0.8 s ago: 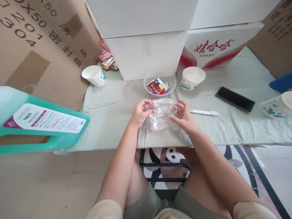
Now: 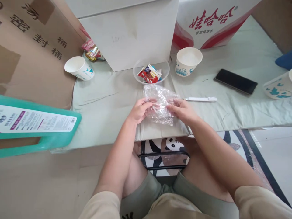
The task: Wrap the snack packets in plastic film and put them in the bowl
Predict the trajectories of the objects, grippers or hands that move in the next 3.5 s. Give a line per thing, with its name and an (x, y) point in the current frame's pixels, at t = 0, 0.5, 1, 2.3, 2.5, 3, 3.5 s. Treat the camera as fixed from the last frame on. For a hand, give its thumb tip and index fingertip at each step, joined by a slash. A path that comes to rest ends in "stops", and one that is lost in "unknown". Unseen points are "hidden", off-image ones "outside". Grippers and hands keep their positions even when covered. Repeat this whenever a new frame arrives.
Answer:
clear plastic film: (160, 104) (165, 109) (165, 98) (196, 58) (191, 61) (188, 61) (188, 61)
left hand: (154, 104)/(156, 101) (152, 103)/(153, 107) (158, 105)/(156, 100) (200, 54)/(198, 53) (191, 63)/(194, 60) (200, 37)/(200, 45) (145, 100)/(133, 109)
right hand: (166, 105)/(167, 103) (181, 96)/(176, 105) (170, 105)/(172, 106) (198, 81)/(196, 82) (198, 80)/(196, 82) (197, 81)/(195, 83) (170, 99)/(171, 101)

